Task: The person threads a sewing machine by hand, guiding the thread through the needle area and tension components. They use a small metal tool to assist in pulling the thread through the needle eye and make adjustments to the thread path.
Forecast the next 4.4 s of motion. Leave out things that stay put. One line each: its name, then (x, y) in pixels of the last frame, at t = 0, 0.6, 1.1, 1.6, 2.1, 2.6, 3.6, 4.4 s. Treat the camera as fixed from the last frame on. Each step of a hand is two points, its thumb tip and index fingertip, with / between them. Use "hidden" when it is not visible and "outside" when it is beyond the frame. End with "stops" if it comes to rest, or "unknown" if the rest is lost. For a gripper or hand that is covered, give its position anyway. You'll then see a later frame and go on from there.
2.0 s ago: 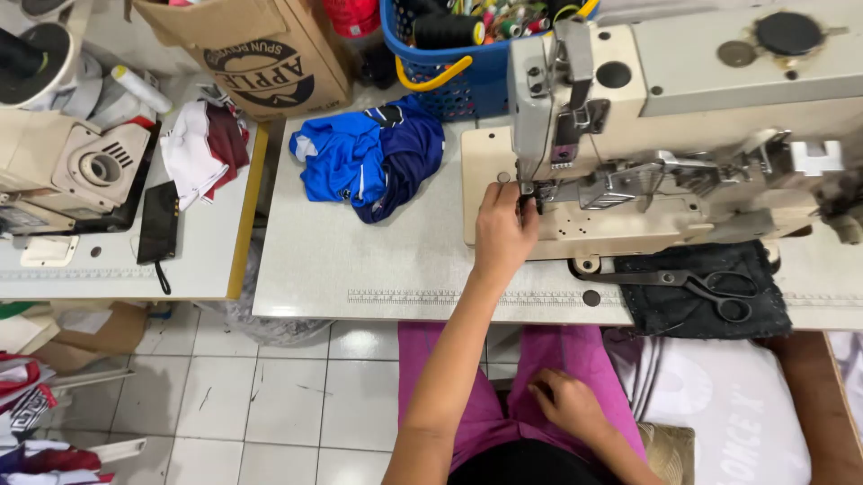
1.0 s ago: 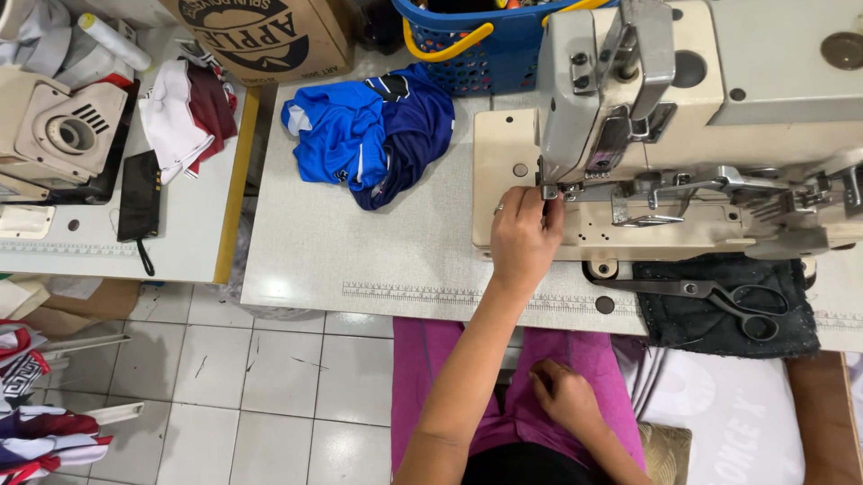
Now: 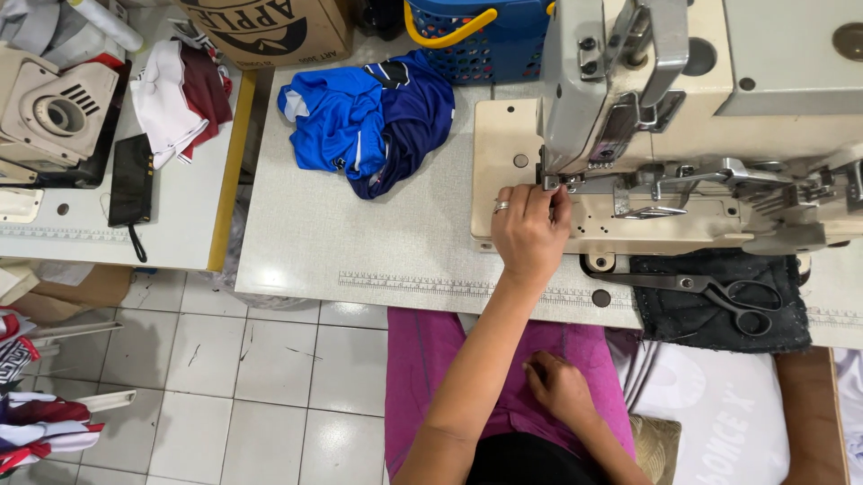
left hand: (559, 186)/(553, 198) (563, 192)/(543, 193) (569, 191)/(556, 192) (549, 209)/(547, 205) (565, 192)/(550, 191) (563, 200)/(551, 199) (551, 316)/(558, 326) (517, 343)/(523, 337)
right hand: (527, 369)/(530, 363) (528, 369)/(532, 365) (528, 369)/(530, 365) (529, 370)/(531, 364) (530, 370)/(530, 364) (533, 371)/(532, 366) (578, 286)/(594, 251) (601, 320)/(596, 286)

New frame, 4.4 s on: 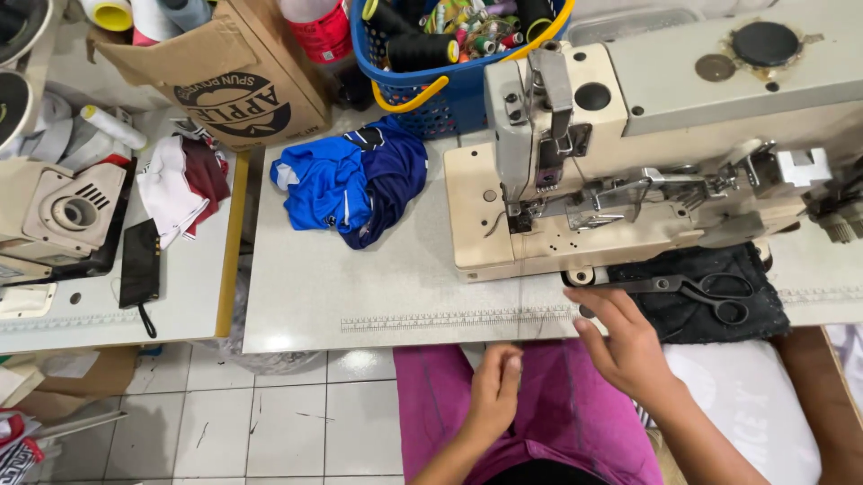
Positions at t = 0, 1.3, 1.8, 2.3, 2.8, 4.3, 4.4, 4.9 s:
tangled length of black thread: (526, 323) (504, 339) (448, 431) (502, 325) (421, 464) (306, 478) (292, 482) (328, 437)
left hand: (513, 360)/(518, 355) (476, 386)/(469, 412) (419, 443)/(416, 460) (492, 338)/(479, 356) outside outside outside (348, 392)/(327, 381)
right hand: (580, 322)/(571, 292) (558, 304)/(555, 276) (518, 358)/(492, 375) (555, 437)/(539, 425) (639, 302)/(630, 268) (651, 296)/(621, 284) (629, 306)/(619, 279) (634, 289)/(643, 266)

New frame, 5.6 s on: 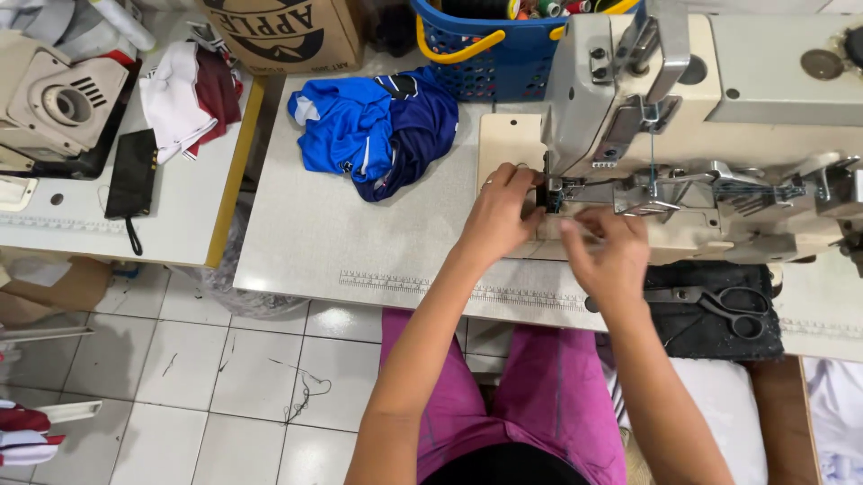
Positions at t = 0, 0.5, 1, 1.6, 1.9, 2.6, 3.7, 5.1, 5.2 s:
long strand of dark thread: hidden (565, 216) (572, 212) (566, 210) (471, 202) (442, 237) (385, 234) (388, 214) (396, 221)
left hand: (541, 211)/(541, 181) (479, 198)/(483, 155) (558, 222)/(561, 221) (543, 215)/(543, 225) (359, 150)/(367, 144) (345, 269)/(352, 257) (140, 277)/(127, 293) (288, 213)/(290, 211) (233, 226)/(223, 233)
right hand: (559, 223)/(579, 220) (574, 234)/(577, 230) (584, 229)/(588, 225) (583, 224)/(586, 221) (578, 231)/(584, 221) (594, 227)/(608, 238) (603, 230)/(603, 223) (593, 228)/(590, 223) (592, 231)/(590, 229)

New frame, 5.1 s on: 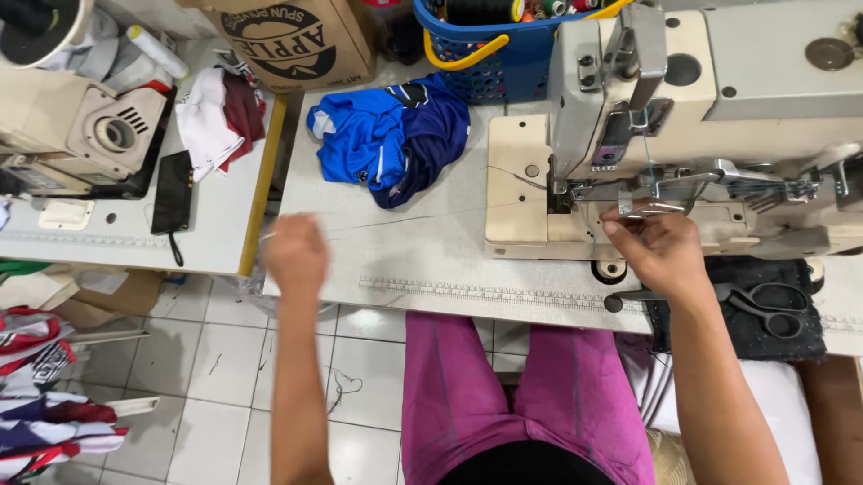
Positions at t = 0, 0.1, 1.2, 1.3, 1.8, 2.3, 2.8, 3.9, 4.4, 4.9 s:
large black scissors: (728, 294) (728, 294) (571, 300) (553, 285) (745, 294) (729, 291) stops
metal tweezers: hidden hidden hidden hidden hidden hidden hidden hidden (625, 236) (664, 250)
long strand of dark thread: (405, 220) (413, 226) (366, 294) (367, 292) hidden hidden hidden hidden hidden hidden
left hand: (311, 222)/(313, 220) (262, 237)/(254, 243) (442, 277)/(444, 286) (442, 281)/(446, 288) unknown
right hand: (611, 226)/(608, 221) (610, 228)/(608, 227) (512, 279)/(525, 270) (483, 264)/(497, 257) (677, 296)/(640, 270) (595, 257)/(599, 231) (579, 242)/(591, 228) (711, 189)/(707, 181) (596, 235)/(612, 230) (645, 230)/(656, 241)

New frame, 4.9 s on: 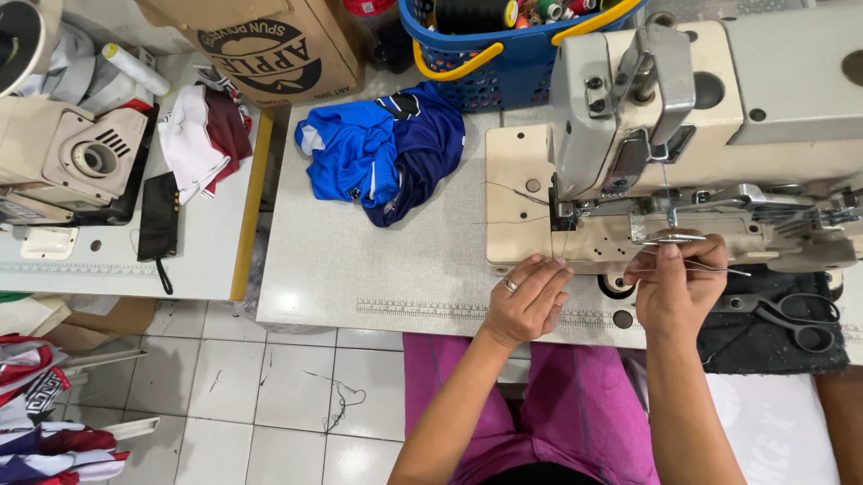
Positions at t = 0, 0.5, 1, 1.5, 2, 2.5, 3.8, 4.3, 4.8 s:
metal tweezers: (690, 268) (658, 252) (648, 245) (641, 243) (635, 285) (636, 287) (715, 319) (724, 333) (717, 347)
thin sewing machine thread: (564, 242) (566, 242) (569, 240) (568, 239) (575, 250) (523, 219) (595, 247) (587, 268) (584, 273)
left hand: (562, 294)/(570, 270) (565, 299)/(573, 271) (570, 298)/(577, 268) (571, 297)/(576, 269) (583, 298)/(581, 284) (476, 242)/(473, 231) (589, 278)/(594, 281) (580, 295)/(583, 290) (572, 291)/(572, 295)
right hand: (669, 247)/(680, 257) (631, 250)/(650, 248) (622, 229)/(640, 239) (609, 226)/(624, 233) (603, 274)/(621, 277) (606, 281)/(621, 283) (679, 308)/(701, 312) (682, 319)/(702, 317) (667, 327)/(688, 330)

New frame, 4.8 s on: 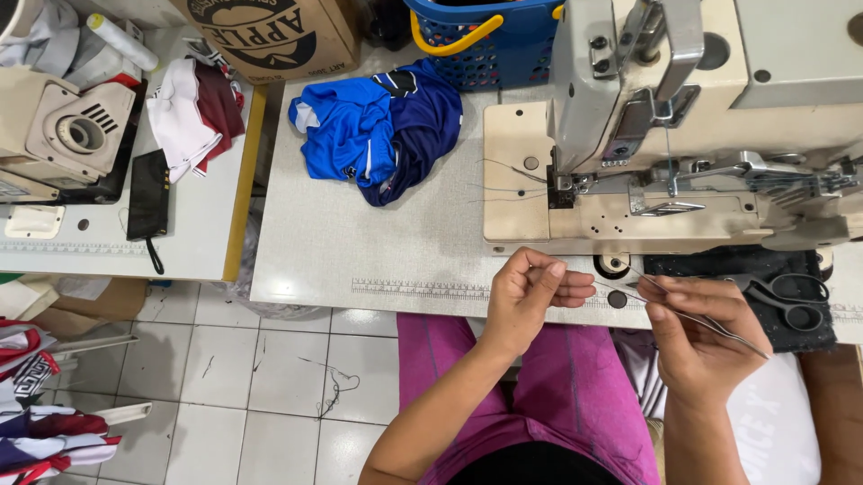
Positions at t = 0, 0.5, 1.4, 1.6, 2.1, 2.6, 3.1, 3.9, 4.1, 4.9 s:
metal tweezers: (701, 319) (656, 315) (648, 286) (647, 272) (634, 225) (630, 220) (629, 218) stops
thin sewing machine thread: (573, 249) (581, 277) (538, 257) (563, 246) (568, 202) (568, 195) (568, 193) (567, 193) (566, 193) (565, 187)
left hand: (561, 267)/(561, 271) (560, 256)/(571, 269) (476, 251)/(487, 250) (443, 252)/(455, 253) (453, 255)/(460, 260) (450, 255)/(457, 259) (449, 256)/(457, 259) (450, 256)/(457, 260) (449, 256)/(456, 260) (546, 180)/(545, 186)
right hand: (653, 301)/(674, 303) (610, 290)/(628, 303) (615, 266)/(635, 276) (615, 250)/(631, 263) (602, 208)/(613, 217) (604, 203)/(613, 209) (601, 203)/(610, 210) stops

